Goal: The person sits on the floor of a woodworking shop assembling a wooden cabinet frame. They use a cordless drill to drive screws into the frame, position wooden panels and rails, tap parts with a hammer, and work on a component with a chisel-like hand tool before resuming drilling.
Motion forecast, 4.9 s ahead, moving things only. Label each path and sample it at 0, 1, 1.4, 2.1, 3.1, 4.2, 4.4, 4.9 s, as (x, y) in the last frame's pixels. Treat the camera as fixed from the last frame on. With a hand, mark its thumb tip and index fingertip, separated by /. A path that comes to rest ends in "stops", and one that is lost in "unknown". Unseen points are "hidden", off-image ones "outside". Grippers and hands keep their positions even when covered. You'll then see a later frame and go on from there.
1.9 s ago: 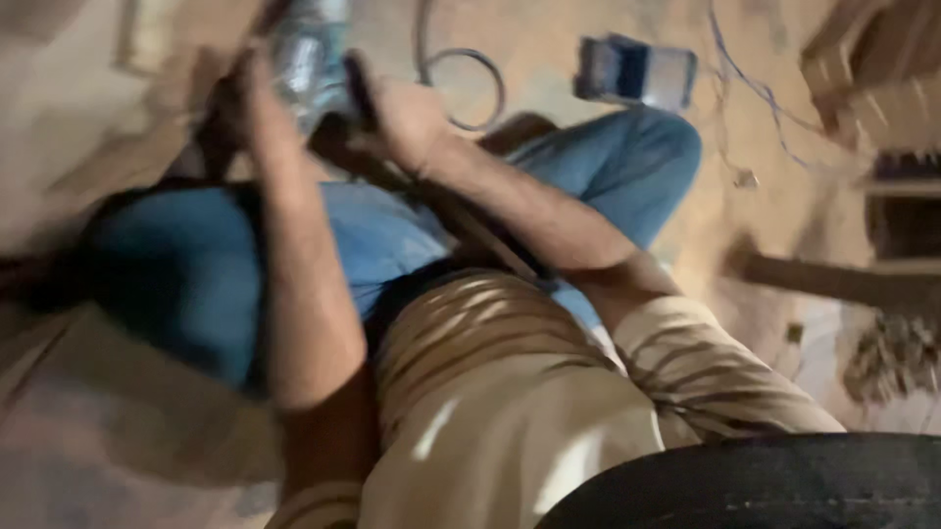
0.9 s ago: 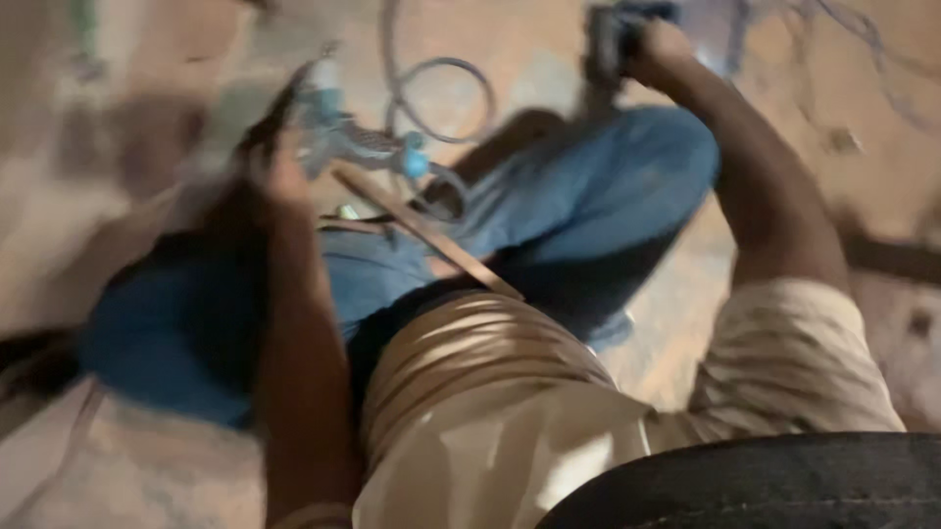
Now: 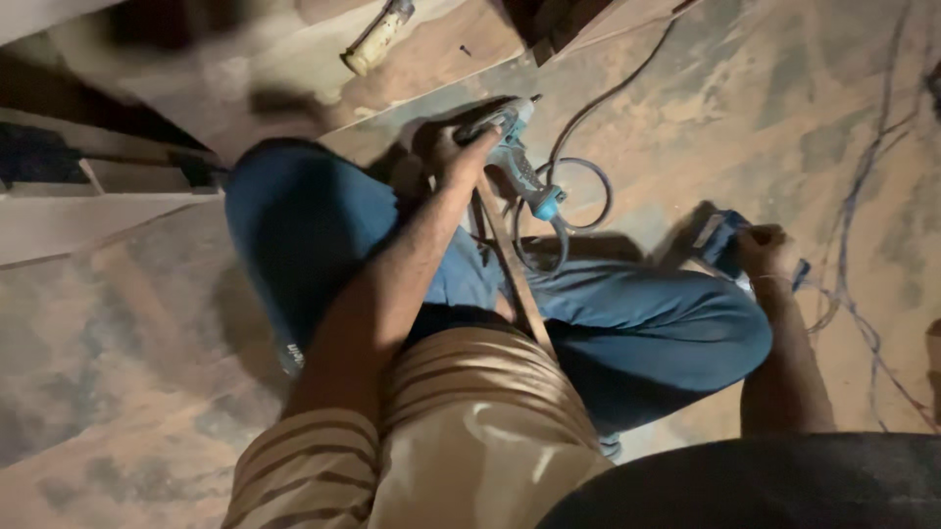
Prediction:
teal and grey power drill: (510, 144) (562, 140) (546, 161) stops
green-bladed chisel with pale handle: (382, 32) (382, 32) (405, 34) (460, 38) (462, 39) (457, 45) (451, 65) (385, 25)
left hand: (502, 117)/(472, 112) (544, 120)/(521, 86) unknown
right hand: (737, 221)/(745, 220) (554, 207)/(554, 202) (540, 195)/(541, 191) (540, 201)/(541, 196) (546, 206)/(546, 202) (540, 204)/(540, 201) (536, 202)/(538, 198) (566, 175)/(569, 171)

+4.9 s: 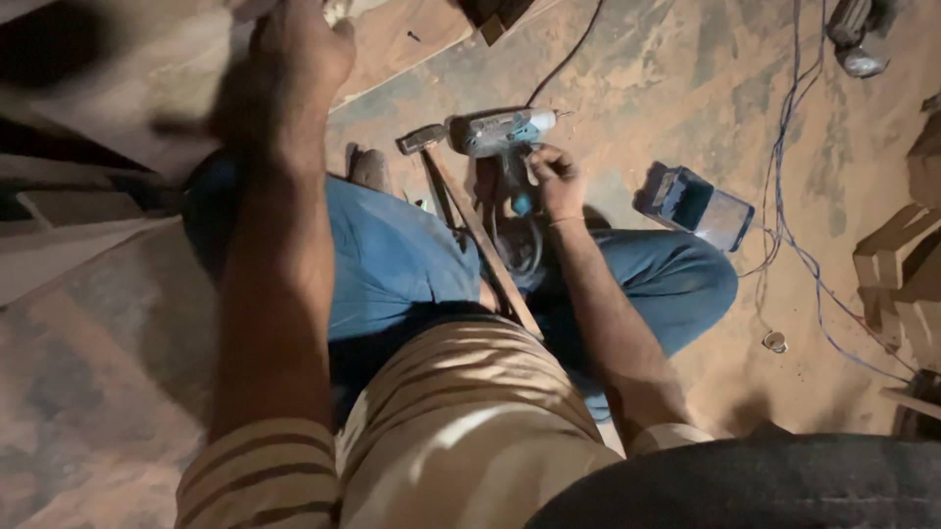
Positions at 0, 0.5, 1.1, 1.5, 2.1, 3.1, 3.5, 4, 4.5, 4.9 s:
teal and grey power drill: (504, 140) (504, 140) (496, 138) (452, 102) (407, 47) (413, 57) (404, 61) (403, 56) (416, 56) (417, 53)
green-bladed chisel with pale handle: (337, 10) (314, 19) stops
left hand: (358, 5)/outside (465, 99)/(444, 87) (534, 136)/(529, 146) (486, 138)/(482, 128) (436, 62)/(433, 76) (439, 71)/(434, 68) (433, 70)/(448, 71) (428, 58)/(454, 63) (439, 57)/(442, 56) (448, 68)/(456, 59)
right hand: (528, 150)/(530, 146) (561, 124)/(571, 115) (545, 123)/(562, 128) (558, 89)/(560, 95) (492, 156)/(502, 157) (493, 159)/(503, 159) (486, 154)/(488, 146) (481, 158)/(485, 152) (487, 159)/(498, 159) (490, 162)/(498, 155)

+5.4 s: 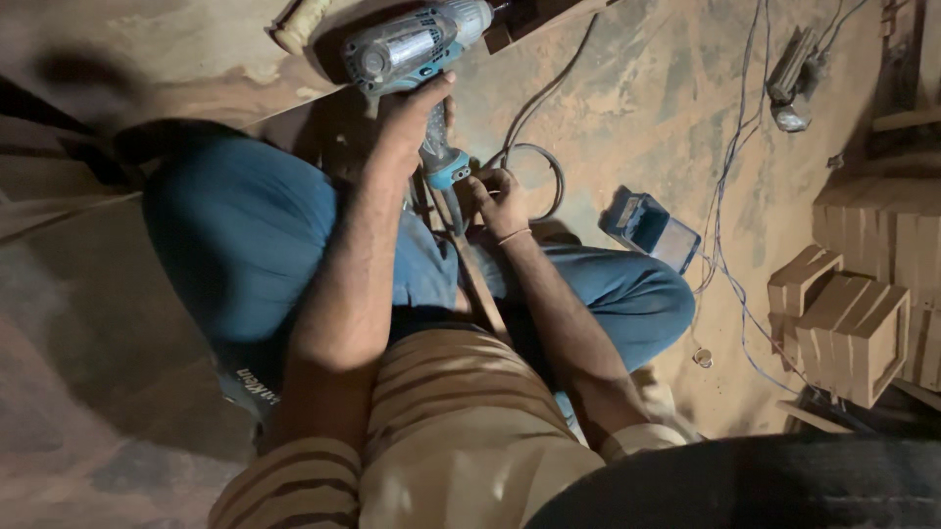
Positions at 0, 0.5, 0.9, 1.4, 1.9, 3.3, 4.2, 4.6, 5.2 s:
teal and grey power drill: (418, 59) (415, 60) (415, 55) (446, 174) (473, 162) (483, 124) (432, 200) stops
left hand: (453, 80)/(447, 80) (454, 78)/(444, 76) (452, 74)/(445, 81) (459, 134)/(459, 146) (502, 129)/(498, 141) (423, 18)/(412, 2) (485, 48)/(489, 42) (492, 60)/(498, 60) (487, 64)/(493, 60)
right hand: (465, 172)/(473, 172) (467, 172)/(476, 171) (473, 170)/(482, 169) (537, 161)/(542, 163) unknown

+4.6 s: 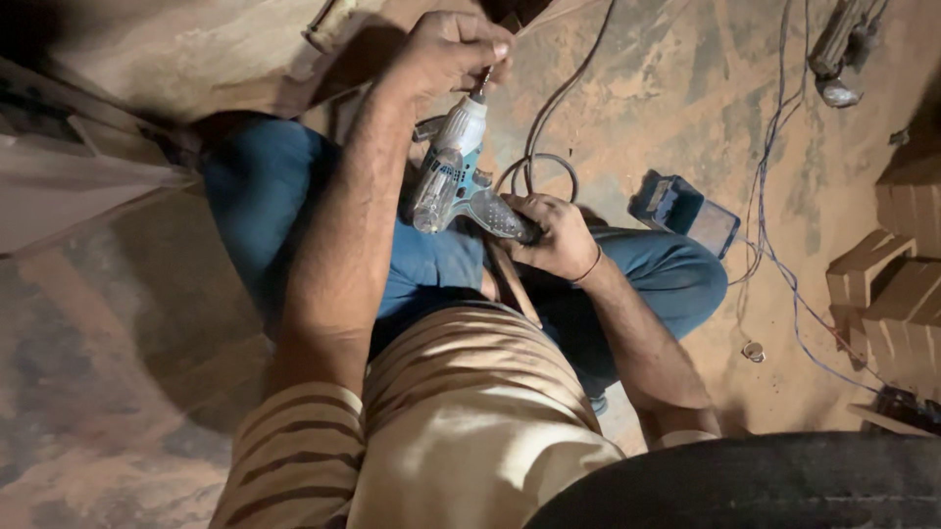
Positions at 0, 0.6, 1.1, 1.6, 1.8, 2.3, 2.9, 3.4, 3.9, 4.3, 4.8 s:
teal and grey power drill: (457, 176) (458, 179) (440, 131) (334, 29) (295, 21) (258, 56) (242, 48) (247, 50) (276, 34) (314, 35) (301, 33)
green-bladed chisel with pale handle: (329, 21) (329, 21) hidden hidden hidden hidden (417, 18) outside outside outside (462, 6)
small black screw: (488, 69) (490, 70) (506, 22) hidden hidden hidden hidden hidden hidden hidden hidden
left hand: (503, 47)/(509, 47) (499, 52)/(505, 48) (403, 12)/outside (362, 57)/(379, 53) (317, 40)/(335, 39) (281, 58)/(302, 61) (265, 57)/(288, 59) (278, 57)/(299, 60) (311, 57)/(317, 54) (338, 61)/(340, 59) (332, 57)/(334, 56)
right hand: (508, 245)/(507, 199) (508, 250)/(507, 201) (480, 214)/(491, 165) (377, 140)/(396, 83) (380, 116)/(381, 90) outside (407, 14)/(404, 16) outside outside outside outside

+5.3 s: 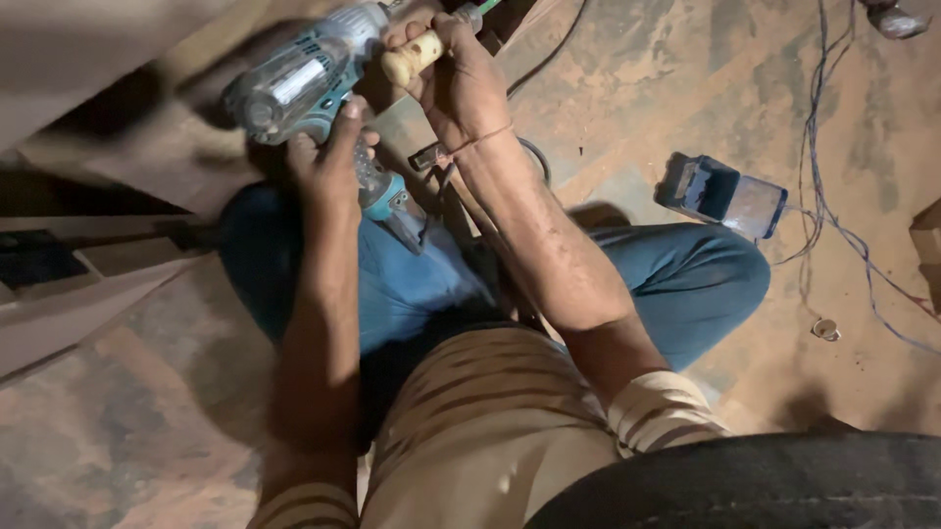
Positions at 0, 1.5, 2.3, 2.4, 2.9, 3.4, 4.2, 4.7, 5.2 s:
teal and grey power drill: (312, 85) (366, 72) (363, 72) (364, 72) (362, 67) (361, 63) (369, 70) (371, 76) (373, 68)
left hand: (353, 105)/(349, 97) (405, 90)/(395, 64) (403, 89)/(398, 72) (403, 91)/(396, 74) (400, 92)/(393, 73) (405, 88)/(407, 72) (401, 64)/(411, 51) (416, 95)/(419, 66) (421, 91)/(420, 62)
right hand: (443, 17)/(427, 18) (441, 22)/(411, 32) (442, 23)/(412, 34) (442, 22)/(412, 33) (443, 22)/(412, 33) (443, 22)/(413, 33) (452, 19)/(425, 31) stops

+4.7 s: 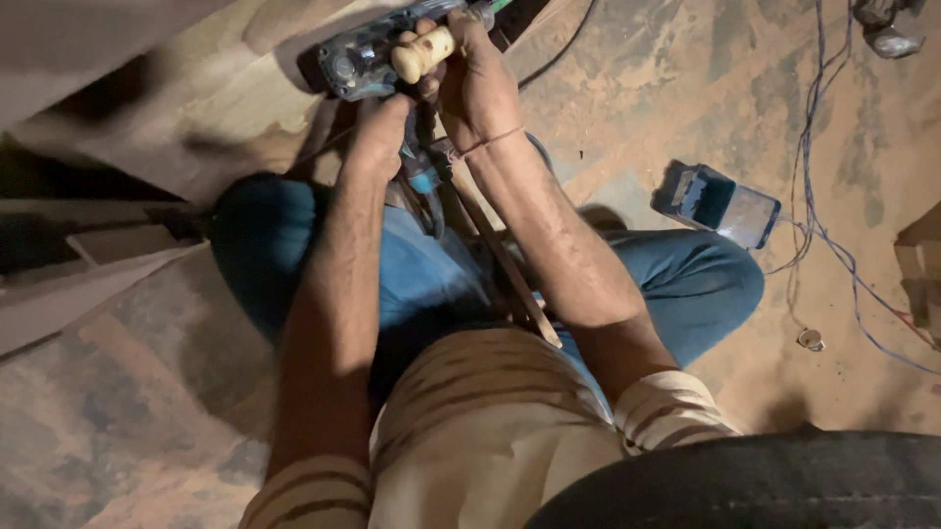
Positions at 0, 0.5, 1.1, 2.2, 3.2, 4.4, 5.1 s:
teal and grey power drill: (373, 68) (376, 60) (388, 68) (415, 87) (416, 89) (415, 84) (409, 87)
green-bladed chisel with pale handle: (444, 38) (446, 40) (448, 37) (571, 151) (522, 157) (519, 156) (519, 191)
left hand: (419, 90)/(422, 61) (423, 86)/(424, 56) (437, 90)/(434, 46) (450, 97)/(447, 105) (452, 97)/(450, 108) (453, 95)/(450, 106) (446, 94)/(444, 100)
right hand: (459, 13)/(427, 25) (458, 18)/(429, 31) (462, 15)/(435, 24) (556, 174)/(566, 170) (523, 186)/(538, 180) (510, 184)/(530, 180) (499, 90)/(493, 102)

